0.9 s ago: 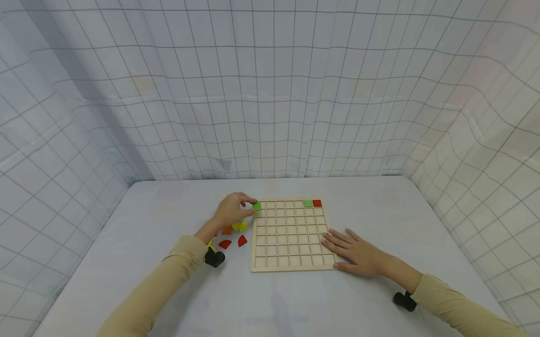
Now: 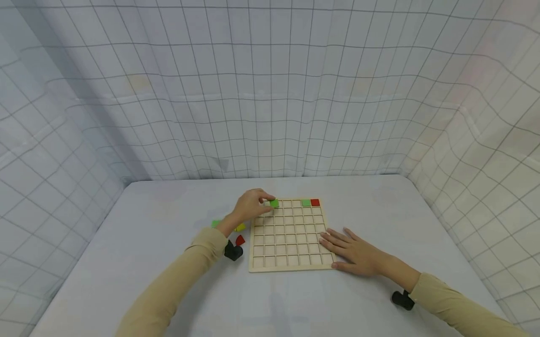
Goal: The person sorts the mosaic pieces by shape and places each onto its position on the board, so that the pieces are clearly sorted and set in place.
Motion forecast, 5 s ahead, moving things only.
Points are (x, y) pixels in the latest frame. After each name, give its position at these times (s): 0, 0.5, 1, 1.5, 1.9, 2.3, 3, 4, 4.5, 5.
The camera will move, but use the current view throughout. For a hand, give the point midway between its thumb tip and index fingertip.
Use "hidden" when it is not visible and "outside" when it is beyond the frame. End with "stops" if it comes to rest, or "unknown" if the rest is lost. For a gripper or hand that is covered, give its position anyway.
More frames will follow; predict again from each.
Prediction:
lime green square tile: (274, 203) (285, 202) (291, 203) (296, 202) stops
left hand: (266, 204) (277, 203) (283, 202) (287, 202) (288, 202) (288, 201) (288, 202) (290, 201) (286, 201) (272, 199)

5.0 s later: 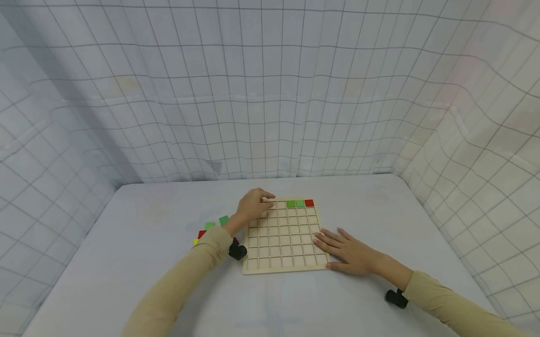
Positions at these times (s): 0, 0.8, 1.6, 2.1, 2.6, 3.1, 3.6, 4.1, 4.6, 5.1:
left hand: (266, 201) (243, 202) (221, 210) (214, 217) (214, 219) (215, 219) (215, 218) (214, 219) (214, 218) (219, 215)

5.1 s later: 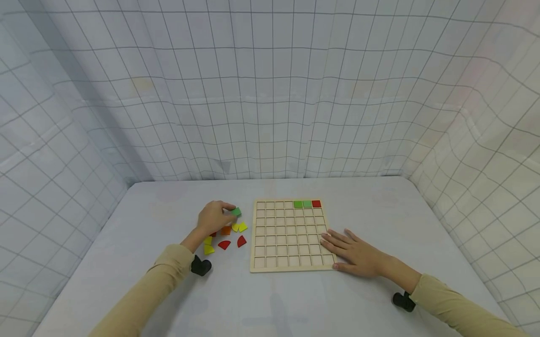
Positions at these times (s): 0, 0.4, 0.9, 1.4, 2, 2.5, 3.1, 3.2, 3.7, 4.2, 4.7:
dark green square tile: (236, 213) (244, 211) (255, 209) (267, 206) (281, 204) (288, 203) stops
left hand: (227, 213) (235, 212) (246, 209) (258, 207) (272, 204) (279, 203) (280, 203) (280, 203) (281, 204) (281, 204) (277, 202)

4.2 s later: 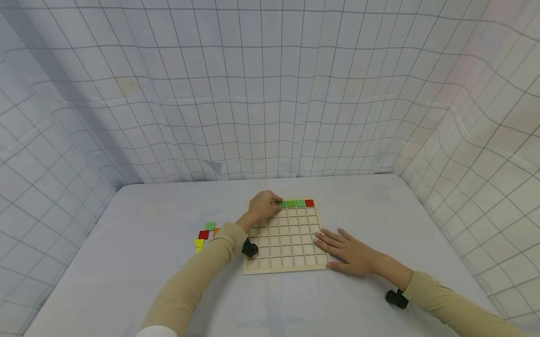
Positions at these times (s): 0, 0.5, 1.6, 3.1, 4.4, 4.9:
left hand: (274, 205) (270, 203) (242, 204) (203, 221) stops

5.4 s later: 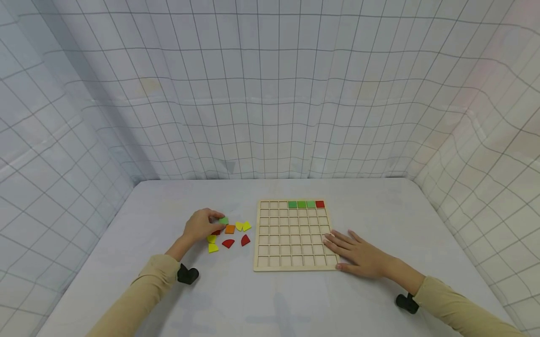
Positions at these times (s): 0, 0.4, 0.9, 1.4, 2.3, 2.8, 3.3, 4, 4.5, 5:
light green square tile: (224, 221) (226, 218) (234, 213) (245, 211) (267, 205) (277, 203) (281, 202) stops
left hand: (216, 221) (219, 218) (227, 214) (238, 211) (259, 205) (270, 203) (274, 202) stops

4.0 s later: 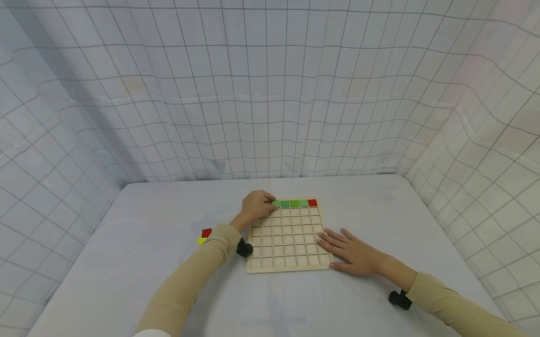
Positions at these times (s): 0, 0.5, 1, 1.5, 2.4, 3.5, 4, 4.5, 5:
left hand: (269, 203) (269, 203) (269, 204) (265, 202) (243, 204) (220, 217) (215, 225) (213, 230) (214, 230)

